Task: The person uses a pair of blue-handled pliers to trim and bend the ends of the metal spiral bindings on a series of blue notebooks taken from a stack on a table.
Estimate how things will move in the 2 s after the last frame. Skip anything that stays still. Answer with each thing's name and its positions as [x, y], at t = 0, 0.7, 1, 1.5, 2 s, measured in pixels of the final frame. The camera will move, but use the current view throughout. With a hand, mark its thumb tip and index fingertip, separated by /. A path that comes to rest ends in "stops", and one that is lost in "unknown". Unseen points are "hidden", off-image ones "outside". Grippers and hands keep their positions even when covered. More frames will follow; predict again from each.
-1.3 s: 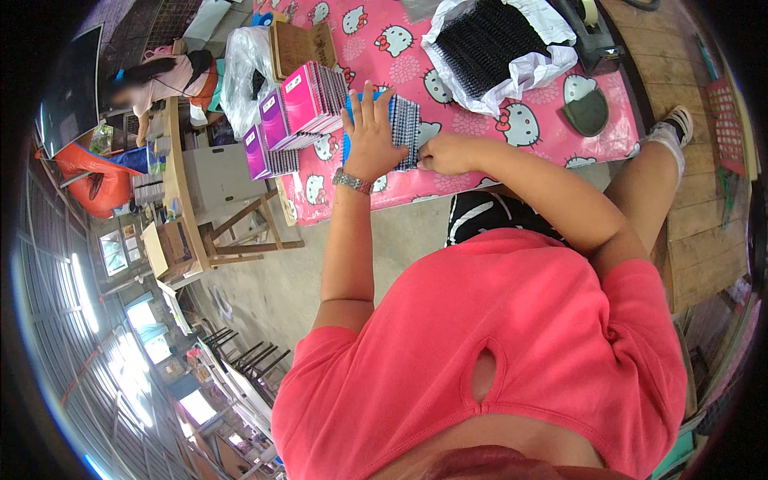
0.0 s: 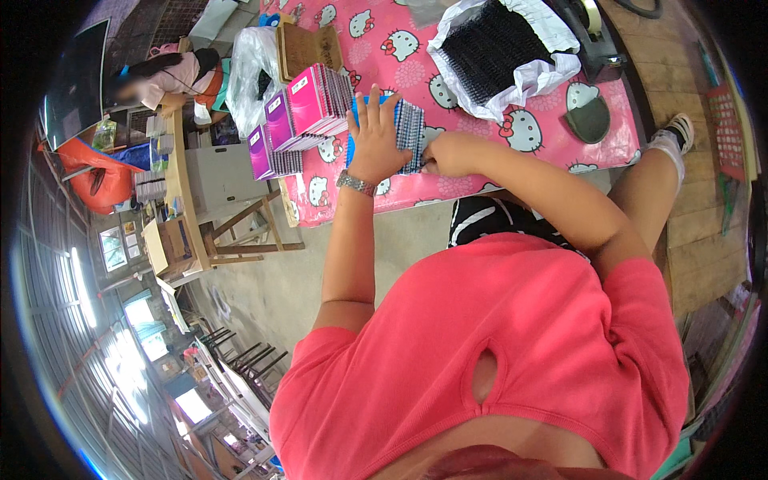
stack of blue spiral notebooks: [385, 132] [385, 132] [385, 132] [387, 131] [368, 157]
blue-handled pliers: [426, 163] [433, 163] [452, 154] [482, 138] [482, 138]
right hand: [434, 178]/[431, 166] [438, 177]/[435, 159] [432, 175]/[435, 164] [416, 145]/[421, 127] [384, 160]/[387, 152]

